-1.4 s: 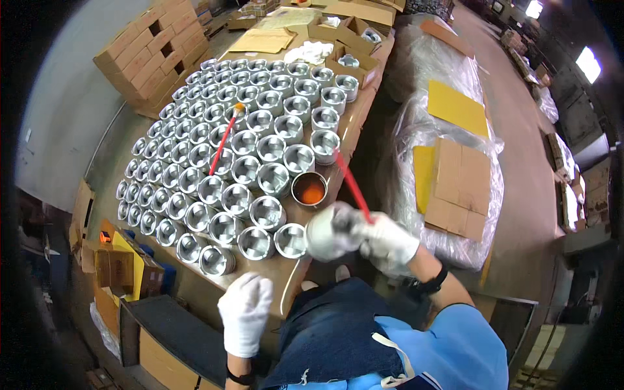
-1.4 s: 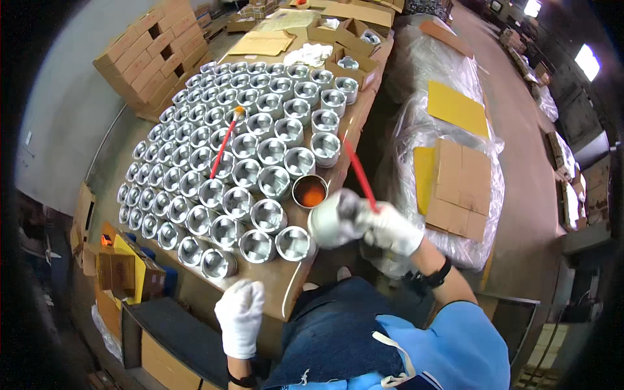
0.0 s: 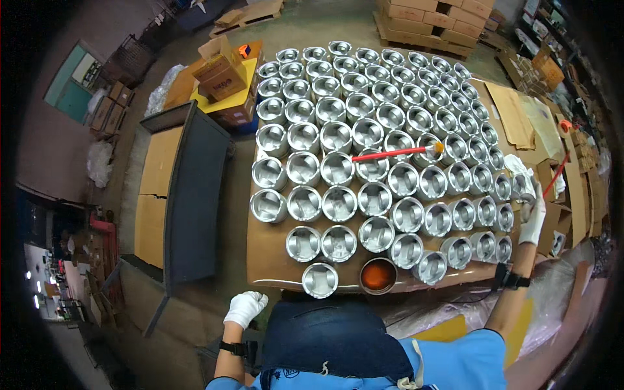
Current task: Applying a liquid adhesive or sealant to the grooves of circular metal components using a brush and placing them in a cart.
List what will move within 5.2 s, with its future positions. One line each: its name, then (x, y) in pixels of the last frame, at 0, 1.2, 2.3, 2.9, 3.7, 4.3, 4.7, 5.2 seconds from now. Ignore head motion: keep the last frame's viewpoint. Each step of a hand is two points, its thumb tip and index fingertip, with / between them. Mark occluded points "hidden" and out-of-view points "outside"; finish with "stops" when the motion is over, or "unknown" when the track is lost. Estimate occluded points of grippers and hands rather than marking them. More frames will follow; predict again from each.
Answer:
red-handled thin brush: (553, 179) (245, 202) hidden hidden hidden hidden hidden hidden
creased cardboard sheet: (161, 162) (161, 162) (180, 166) (173, 190) (189, 225) (155, 221) (139, 258) (208, 366)
plain cardboard sheet: (150, 230) (150, 230) (150, 230) (150, 230) (135, 247) (102, 243) (85, 294) hidden
left hand: (266, 297)/(260, 301) (189, 251)/(191, 252) (171, 193)/(171, 197) (149, 212)/(152, 217) (149, 250)/(154, 254) (112, 242)/(114, 242) (100, 291)/(100, 293) outside
right hand: (540, 189)/(533, 181) (232, 215)/(229, 203) (184, 171)/(184, 173) (186, 166)/(188, 167) (196, 182)/(203, 179) (165, 177)/(168, 176) (131, 192)/(135, 194) (131, 312)/(137, 311)

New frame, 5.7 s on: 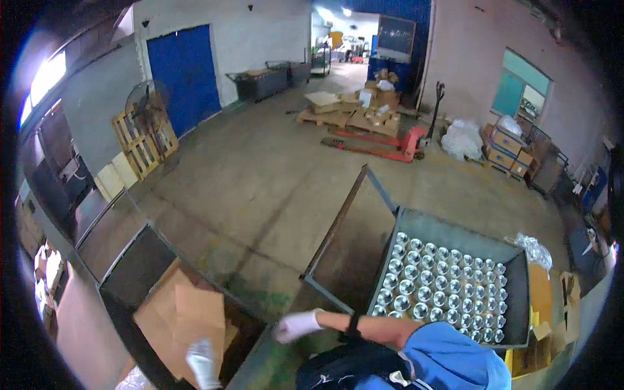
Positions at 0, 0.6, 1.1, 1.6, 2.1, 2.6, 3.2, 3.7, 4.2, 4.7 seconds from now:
left hand: (212, 336)/(214, 336) (317, 344)/(312, 341) (313, 353)/(309, 350) (308, 354)/(310, 349) (309, 351)/(307, 350) (321, 355)/(314, 357) (331, 352)/(322, 351) (315, 341)/(309, 341) (331, 341)/(325, 340) (352, 348)/(347, 344)
right hand: (289, 333)/(290, 330) (396, 332)/(396, 333) (395, 331)/(395, 340) (398, 332)/(397, 343) (392, 334)/(390, 345) (393, 336)/(389, 345) (400, 331)/(393, 345) (400, 343)/(392, 353) (384, 377)/(382, 382) outside

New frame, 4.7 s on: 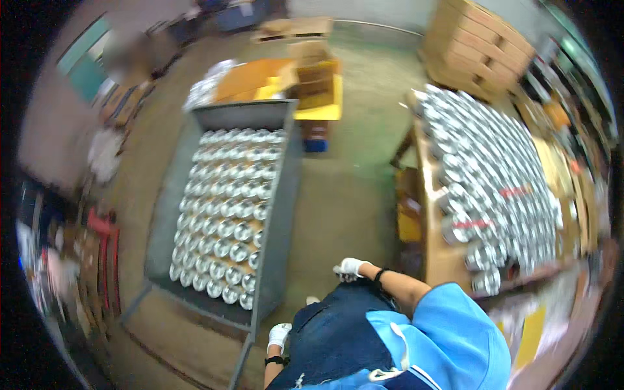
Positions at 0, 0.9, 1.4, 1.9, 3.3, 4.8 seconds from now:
red-handled thin brush: (470, 224) (470, 224) (470, 224) (470, 224) (471, 227) (510, 300)
silver metal piston: (266, 237) (266, 237) (266, 237) (266, 237) (383, 269) (460, 255)
silver metal piston: (247, 229) (247, 229) (247, 229) (247, 229) (359, 244) (471, 282)
left hand: (291, 324)/(290, 326) (281, 289)/(280, 288) (230, 299)/(232, 297) (262, 239)/(260, 237) (363, 258)/(363, 249) (449, 239)/(456, 244)
right hand: (335, 270)/(342, 279) (386, 274)/(382, 279) (340, 268)/(347, 269) (391, 292)/(397, 294) (486, 227)/(484, 227) (501, 273)/(490, 276)

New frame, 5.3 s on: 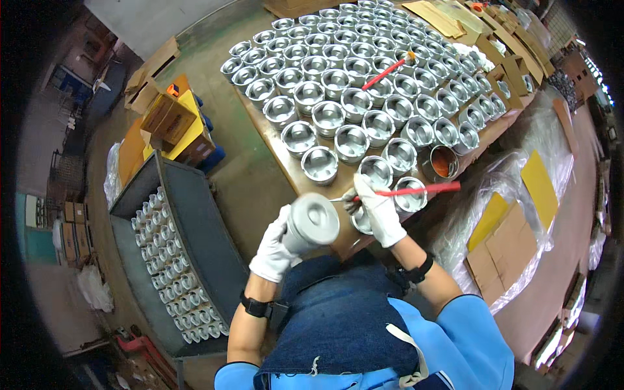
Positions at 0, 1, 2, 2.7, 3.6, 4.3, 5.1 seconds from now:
red-handled thin brush: (400, 192) (481, 198) (437, 236) (425, 276) (355, 237) (314, 256) hidden
silver metal piston: (311, 223) (325, 201) (325, 201) (325, 201) (325, 201) (325, 201) hidden
silver metal piston: (364, 219) (370, 208) (353, 203) (365, 227) (366, 210) (366, 210) hidden
left hand: (284, 221)/(297, 209) (377, 220)/(374, 214) (332, 195)/(342, 186) (369, 230)/(366, 222) (325, 254)/(319, 253) (246, 292)/(254, 291) (188, 326)/(196, 309)
right hand: (359, 179)/(349, 199) (468, 172)/(452, 174) (407, 206)/(398, 202) (390, 242)/(392, 251) (379, 230)/(384, 226) (321, 255)/(319, 247) (174, 288)/(179, 297)

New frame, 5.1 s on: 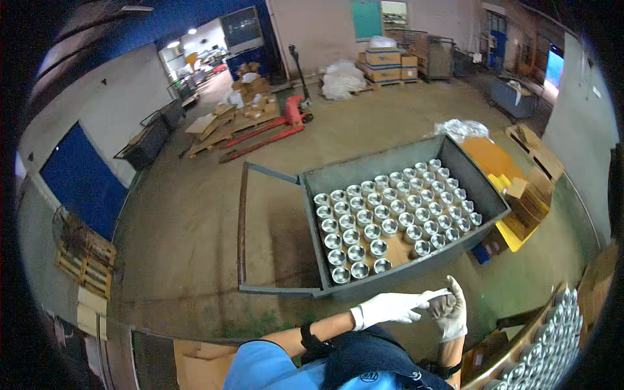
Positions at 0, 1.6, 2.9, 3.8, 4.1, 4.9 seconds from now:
left hand: (423, 295)/(429, 299) (402, 313)/(412, 306) (416, 315)/(421, 300) (397, 305)/(412, 289) (403, 318)/(414, 306) (365, 292)/(374, 286)
right hand: (456, 281)/(450, 289) (419, 299)/(426, 306) (429, 292)/(424, 294) (450, 277)/(430, 284) (429, 279)/(428, 288) (423, 216)/(433, 207)

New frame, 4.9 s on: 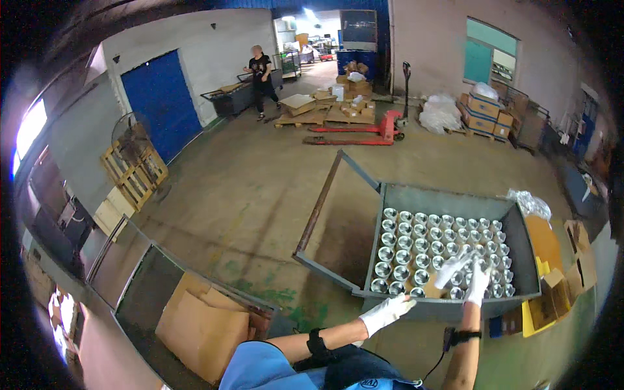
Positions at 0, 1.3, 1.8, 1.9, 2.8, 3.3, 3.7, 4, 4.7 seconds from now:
left hand: (405, 304)/(413, 303) (409, 319)/(407, 300) (408, 323)/(414, 312) (407, 324)/(415, 315) (412, 339)/(416, 338) (411, 339)/(415, 340) (412, 340)/(415, 341) (411, 340)/(413, 342) (416, 342)/(419, 343)
right hand: (478, 259)/(487, 256) (370, 355)/(369, 352) (392, 346)/(390, 342) (403, 340)/(401, 335) (439, 339)/(436, 342) (433, 341)/(430, 344) (434, 344)/(431, 346) stops

